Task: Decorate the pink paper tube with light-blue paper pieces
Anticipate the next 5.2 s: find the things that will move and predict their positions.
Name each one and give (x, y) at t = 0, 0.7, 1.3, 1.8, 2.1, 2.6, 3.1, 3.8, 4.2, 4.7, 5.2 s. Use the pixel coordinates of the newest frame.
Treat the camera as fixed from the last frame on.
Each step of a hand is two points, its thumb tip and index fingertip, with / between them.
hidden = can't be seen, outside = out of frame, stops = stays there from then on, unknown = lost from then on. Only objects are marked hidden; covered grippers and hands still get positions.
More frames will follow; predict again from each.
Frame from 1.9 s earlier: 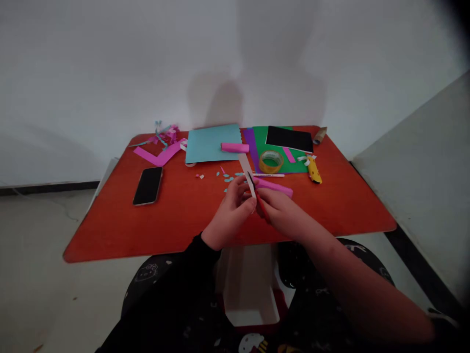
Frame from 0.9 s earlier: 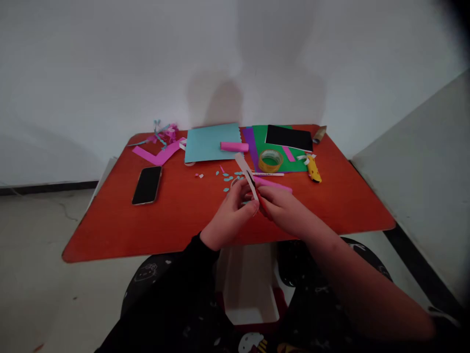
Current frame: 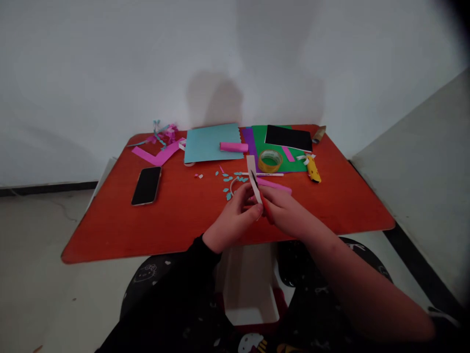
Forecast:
red-handled scissors: hidden (259, 192) (263, 193) (263, 193) (264, 194) (269, 195) (269, 195) (273, 193) stops
long white tape strip: (254, 181) (252, 178) (256, 183) (256, 184) (258, 187) (259, 190) (258, 188) (264, 190) (267, 189) (265, 190) (266, 193)
left hand: (265, 204)/(264, 186) (265, 203)/(264, 185) (269, 209)/(268, 191) (268, 212)/(267, 190) (270, 215)/(268, 194) (270, 217)/(270, 196) (271, 210)/(269, 197) (273, 212)/(267, 192) (274, 214)/(267, 190) (271, 212)/(267, 194) (269, 215)/(267, 197)

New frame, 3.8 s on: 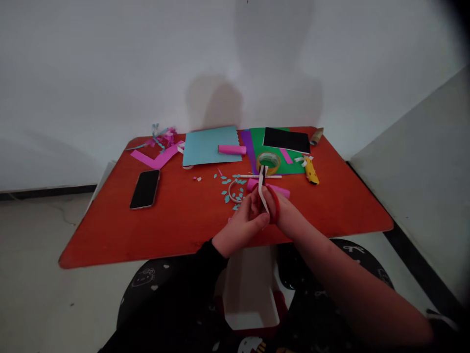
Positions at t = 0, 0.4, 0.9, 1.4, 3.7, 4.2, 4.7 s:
red-handled scissors: (269, 196) (271, 194) (270, 194) (270, 194) (289, 188) stops
large pink paper tube: (270, 188) (270, 188) (270, 188) (270, 188) (261, 189) (262, 190) (234, 198)
long white tape strip: (261, 192) (265, 191) (263, 192) (264, 195) (191, 177) (196, 177) (178, 173)
short white tape strip: (229, 188) (229, 188) (229, 188) (229, 188) (258, 198) (258, 206) (240, 217)
left hand: (270, 215)/(266, 195) (272, 216)/(265, 192) (269, 215)/(265, 196) (266, 218)/(266, 199) (195, 175)/(229, 179) (199, 176)/(229, 178) (190, 172)/(214, 171)
right hand: (257, 184)/(257, 204) (258, 183)/(259, 206) (258, 186)/(266, 208) (257, 188)/(266, 206) (267, 205)/(269, 206) (264, 209)/(268, 207) (244, 230)/(241, 227)

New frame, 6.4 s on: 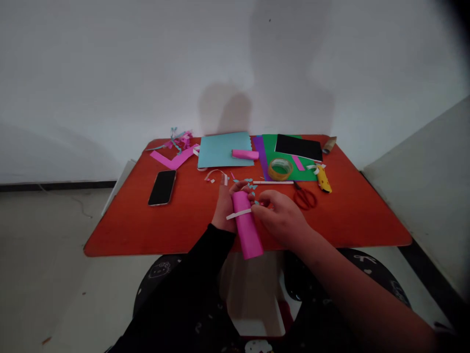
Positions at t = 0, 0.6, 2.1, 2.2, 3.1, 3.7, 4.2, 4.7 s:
large pink paper tube: (248, 225) (248, 225) (245, 226) (245, 226) (245, 224) (245, 223) (250, 229) (240, 216)
long white tape strip: (217, 171) (216, 172) (216, 173) (216, 173) (218, 177) (219, 180) (224, 178) (201, 174)
right hand: (255, 211)/(252, 207) (256, 211)/(251, 205) (253, 217)/(244, 213) (253, 216)/(243, 212) (258, 214)/(245, 204) (266, 212)/(245, 209) (259, 219)/(240, 219) (252, 212)/(258, 222)

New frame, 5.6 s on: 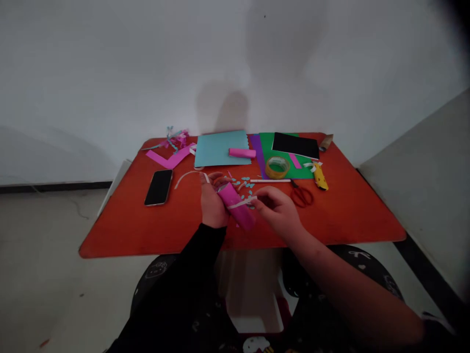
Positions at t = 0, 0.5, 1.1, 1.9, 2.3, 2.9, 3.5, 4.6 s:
large pink paper tube: (237, 207) (237, 211) (235, 219) (232, 216) (233, 212) (236, 206) (233, 203) (240, 235)
long white tape strip: (190, 173) (196, 172) (205, 171) (208, 172) (205, 168) (192, 173) (191, 172) (264, 184)
short white tape strip: (242, 203) (240, 205) (237, 213) (235, 214) (236, 215) (238, 212) (239, 208) (239, 236)
left hand: (200, 171)/(219, 176) (205, 170)/(225, 174) (207, 171)/(232, 171) (208, 169)/(225, 168) (204, 165)/(228, 165) (199, 171)/(220, 177) (203, 172)/(222, 178) (258, 190)/(262, 210)
right hand: (251, 200)/(253, 203) (251, 195)/(256, 203) (248, 207)/(252, 214) (235, 220)/(239, 204) (232, 223)/(235, 205) (234, 219)/(237, 213) (243, 208)/(248, 212) (259, 193)/(257, 194)

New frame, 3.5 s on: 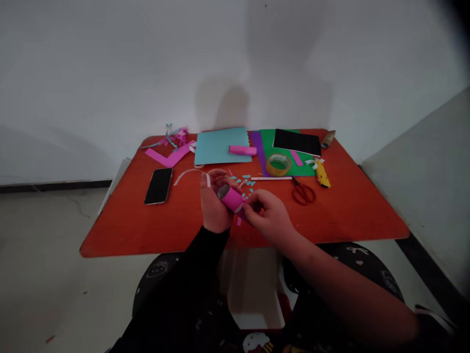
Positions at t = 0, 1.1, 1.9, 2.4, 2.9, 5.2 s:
large pink paper tube: (234, 202) (242, 234) (244, 228) (236, 193) (242, 187) hidden
long white tape strip: (191, 171) (266, 182) (278, 181) (273, 179) (278, 175) (262, 184)
short white tape strip: (240, 207) (240, 235) (244, 225) (233, 191) (241, 179) hidden
left hand: (203, 170)/(223, 176) (259, 188)/(264, 209) (241, 172)/(256, 192) (206, 170)/(223, 171) (231, 178)/(245, 181) unknown
right hand: (244, 207)/(250, 211) (261, 191)/(259, 193) (265, 186)/(268, 186) (240, 210)/(250, 185) (259, 191)/(266, 183) (258, 188)/(258, 191)

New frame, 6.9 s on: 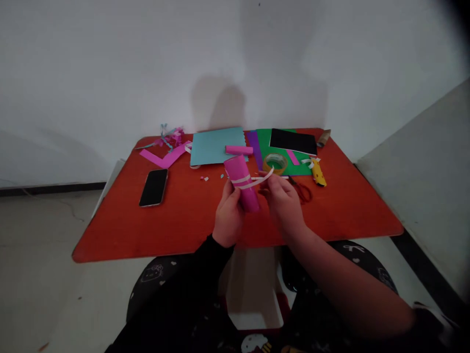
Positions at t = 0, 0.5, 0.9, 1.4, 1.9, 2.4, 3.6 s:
large pink paper tube: (243, 186) (242, 188) (245, 185) (240, 179) (237, 178) (238, 179) (242, 180)
right hand: (269, 177)/(261, 174) (269, 176)/(269, 183) (266, 178)/(266, 186) (270, 177)/(269, 184) (269, 179)/(267, 186) (271, 176)/(269, 183) (259, 185)/(257, 191)

